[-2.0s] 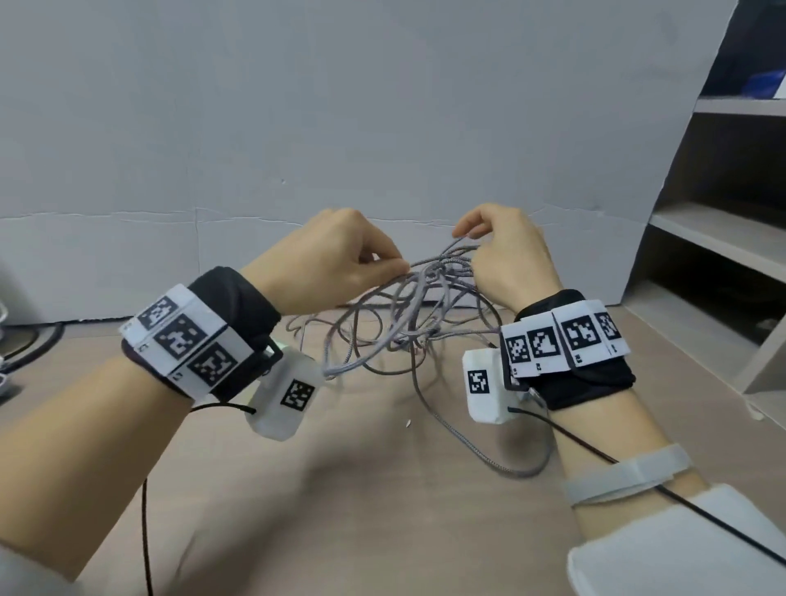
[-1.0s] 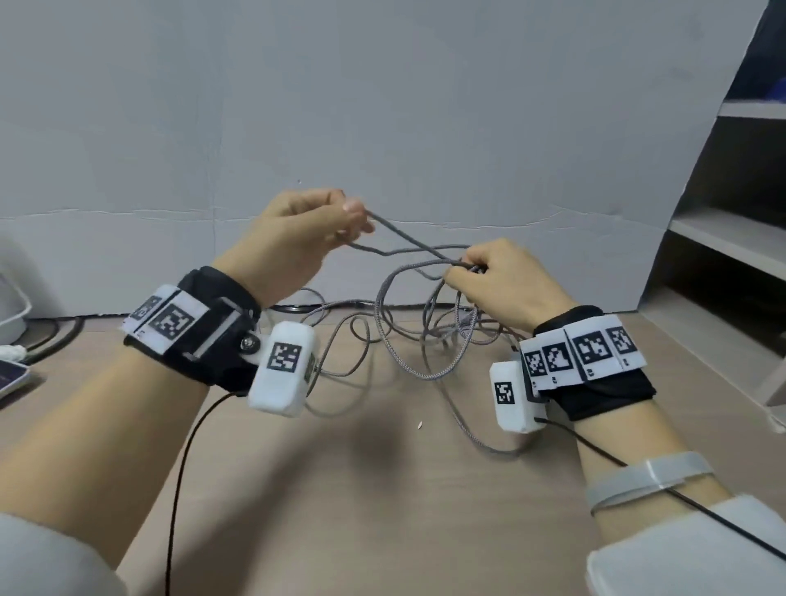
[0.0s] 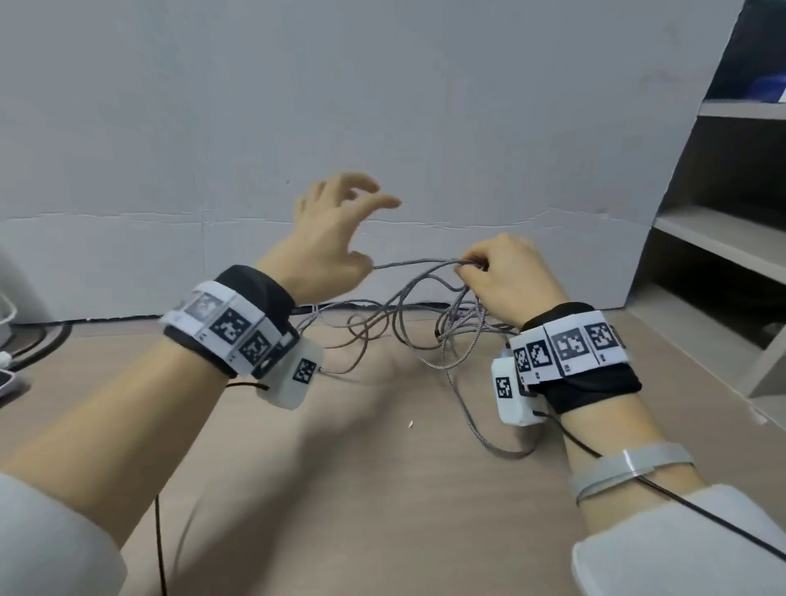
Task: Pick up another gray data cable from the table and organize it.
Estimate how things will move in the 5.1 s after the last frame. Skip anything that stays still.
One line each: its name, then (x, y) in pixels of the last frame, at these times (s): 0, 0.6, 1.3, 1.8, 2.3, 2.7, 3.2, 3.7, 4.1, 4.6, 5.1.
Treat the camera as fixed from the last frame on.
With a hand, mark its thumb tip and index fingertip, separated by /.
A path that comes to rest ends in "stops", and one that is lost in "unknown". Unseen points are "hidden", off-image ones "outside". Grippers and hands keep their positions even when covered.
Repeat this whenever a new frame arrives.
tangled gray data cable with charger: (436, 307) (435, 302) (430, 310) (445, 318) (432, 327) (413, 318) (411, 326) (406, 317) (419, 312) (414, 319) (417, 332)
left hand: (358, 257)/(394, 216) (405, 233)/(411, 242) (396, 242)/(405, 242) (436, 260)/(431, 259) (409, 271)/(409, 294) (367, 274)/(369, 291) (411, 285)/(383, 301) (383, 277)/(380, 274) (380, 288)/(394, 275) (405, 264)/(408, 281) (425, 273)/(425, 297)
right hand: (461, 263)/(466, 283) (458, 271)/(451, 270) (443, 278)/(442, 272) (447, 265)/(441, 259) (429, 279)/(438, 262) (421, 289)/(435, 275) (428, 263)/(426, 265) (410, 258)/(406, 262) (421, 246)/(427, 262) (419, 259)/(393, 251) (439, 263)/(441, 279)

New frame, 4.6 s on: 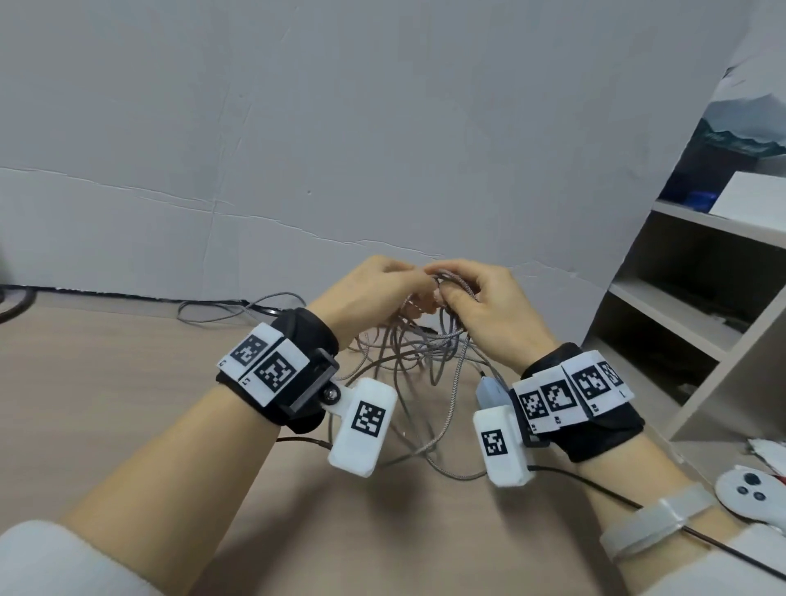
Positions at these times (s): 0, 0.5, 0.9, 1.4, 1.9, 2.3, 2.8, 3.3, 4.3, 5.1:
tangled gray data cable with charger: (432, 338) (433, 349) (435, 333) (409, 326) (437, 321) (434, 323) (432, 340) (408, 311) (409, 325) (433, 338)
left hand: (435, 288)/(434, 304) (456, 299)/(450, 319) (415, 247)/(415, 280) (391, 220)/(398, 250) (440, 293)/(447, 264) (359, 261)/(363, 277) (429, 299)/(451, 287) (400, 233)/(413, 233) (373, 267)/(344, 275) (332, 228)/(314, 240)
right hand: (442, 286)/(422, 275) (455, 292)/(456, 306) (468, 287)/(458, 280) (420, 305)/(419, 297) (454, 286)/(456, 305) (479, 288)/(465, 279) (457, 273)/(453, 283) (505, 261)/(500, 279) (399, 262)/(443, 289) (532, 279)/(539, 288)

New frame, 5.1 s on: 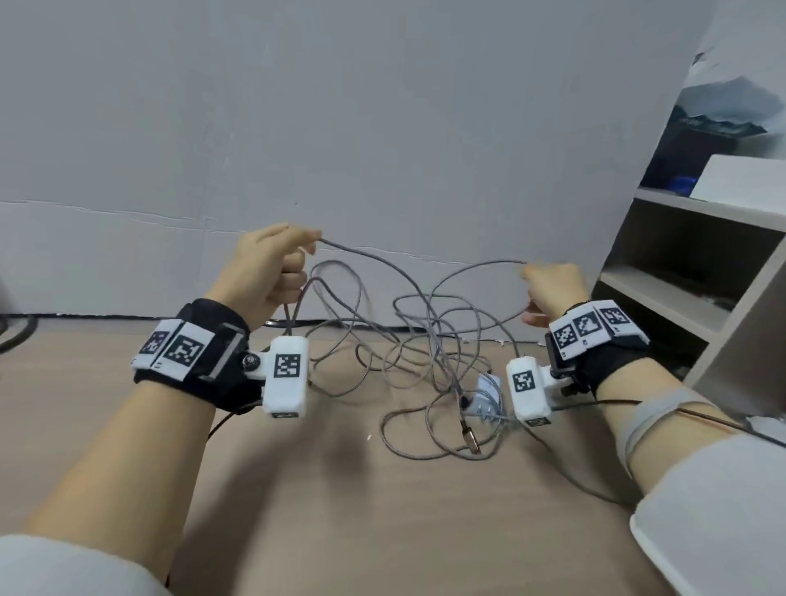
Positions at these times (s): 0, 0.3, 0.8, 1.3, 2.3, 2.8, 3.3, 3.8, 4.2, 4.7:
tangled gray data cable with charger: (424, 338) (404, 349) (429, 343) (451, 326) (418, 368) (445, 372) (446, 383) (446, 388) (431, 381) (416, 392)
left hand: (317, 238)/(300, 251) (360, 244)/(358, 269) (366, 360)/(350, 379) (451, 248)/(438, 266) (395, 169)/(386, 199) (347, 194)/(330, 213) (336, 228)/(319, 249) (415, 232)/(416, 242) (371, 276)/(350, 272) (360, 404)/(353, 414)
right hand: (518, 274)/(526, 282) (417, 330)/(394, 292) (444, 282)/(461, 292) (498, 211)/(487, 217) (402, 292)/(399, 275) (528, 220)/(520, 248) (561, 247)/(558, 266) (456, 269)/(481, 201) (497, 249)/(501, 271) (441, 270)/(429, 226)

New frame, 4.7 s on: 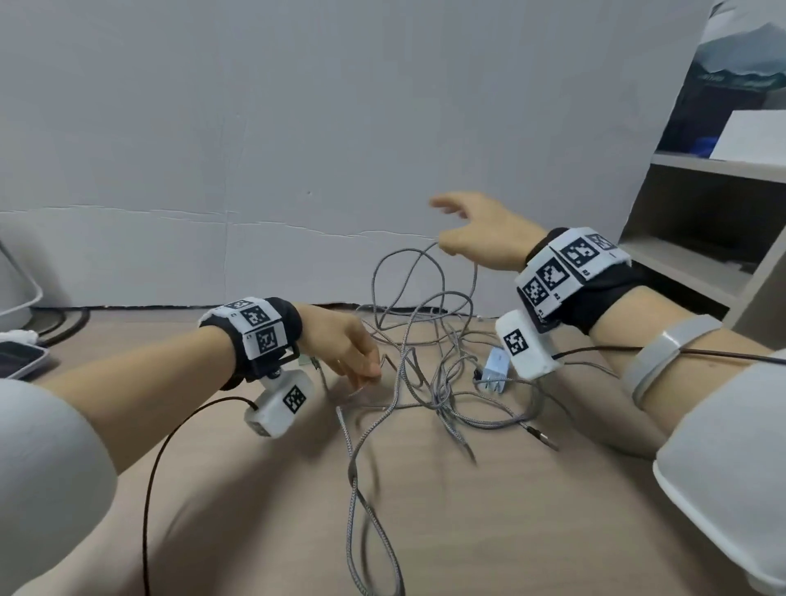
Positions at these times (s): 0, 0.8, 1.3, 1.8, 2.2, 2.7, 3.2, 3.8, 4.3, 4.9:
tangled gray data cable with charger: (424, 362) (367, 337) (354, 332) (366, 326) (366, 319) (363, 321) (355, 335) (322, 218) (318, 268) (348, 316)
left hand: (373, 376)/(367, 384) (316, 197)/(324, 223) (251, 183)/(249, 205) (291, 235)/(292, 266) (261, 209)/(266, 207) (246, 212)/(250, 216) (335, 239)/(341, 263) (226, 170)/(233, 202) (253, 199)/(262, 222) (340, 222)/(336, 256)
right hand: (443, 245)/(432, 205) (336, 235)/(348, 184) (326, 237)/(334, 256) (418, 189)/(407, 209) (389, 227)/(395, 242) (383, 254)/(380, 262) (331, 283)/(343, 275) (389, 269)/(390, 275) (364, 289)/(374, 311) (323, 270)/(352, 250)

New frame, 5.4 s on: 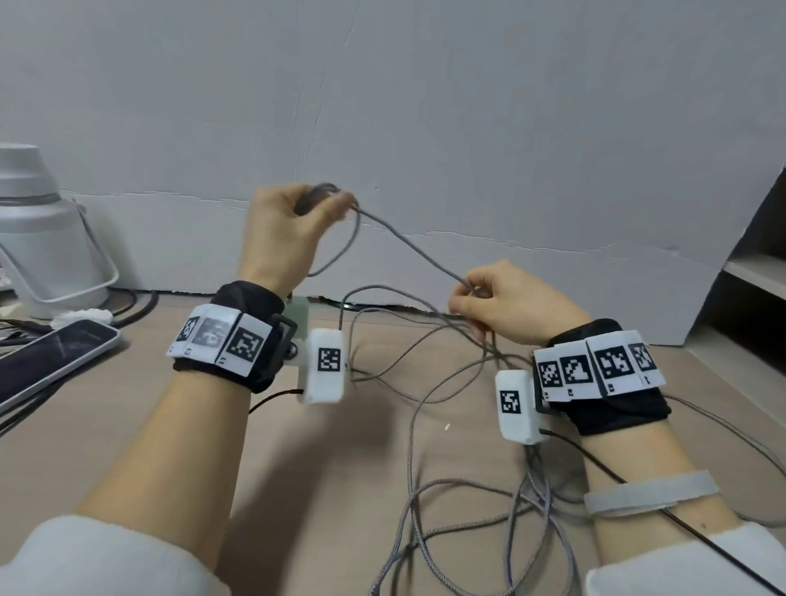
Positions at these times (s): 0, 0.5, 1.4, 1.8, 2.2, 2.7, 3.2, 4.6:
tangled gray data cable with charger: (375, 221) (327, 208) (432, 307) (385, 234) (268, 205) (354, 219) (435, 238) (379, 173)
left hand: (352, 196)/(347, 211) (284, 182)/(288, 210) (434, 210)/(429, 252) (393, 229)/(383, 221) (250, 164)/(255, 192) (333, 180)/(342, 207) (432, 231)/(426, 259) (372, 141)/(364, 156)
right hand: (450, 302)/(455, 314) (458, 247)/(454, 267) (403, 275)/(439, 253) (440, 320)/(444, 318) (467, 310)/(472, 322) (442, 286)/(445, 303) (409, 300)/(422, 325) (521, 278)/(526, 274)

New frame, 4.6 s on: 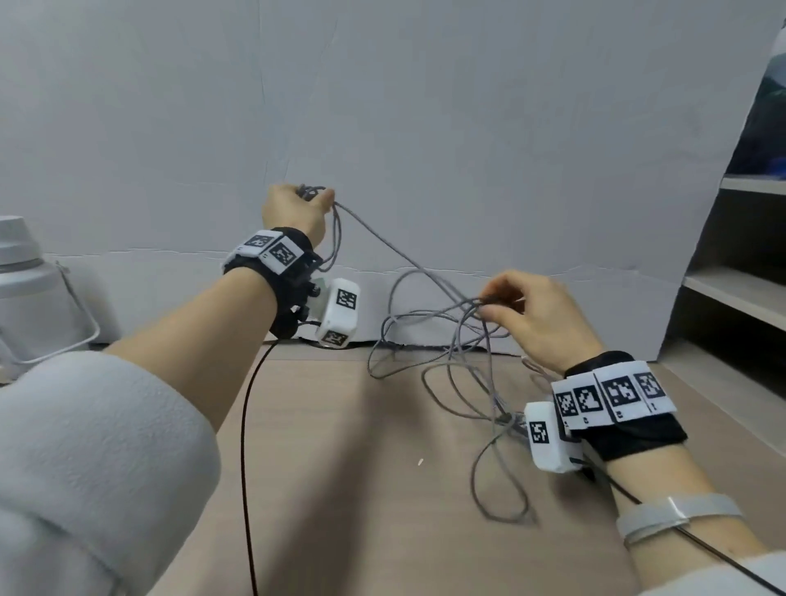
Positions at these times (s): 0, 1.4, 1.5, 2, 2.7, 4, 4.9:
tangled gray data cable with charger: (338, 221) (344, 219) (325, 233) (408, 266) (414, 293) (421, 264) (435, 321)
left hand: (333, 191)/(327, 205) (313, 192)/(312, 195) (298, 207)/(298, 211) (399, 233)/(407, 257) (444, 307)/(412, 309) (412, 229)/(422, 251) (432, 269)/(432, 294)
right hand: (477, 309)/(480, 305) (425, 319)/(422, 338) (450, 314)/(441, 328) (436, 342)/(443, 363) (426, 342)/(423, 339) (418, 316)/(434, 341) (449, 287)/(447, 295)

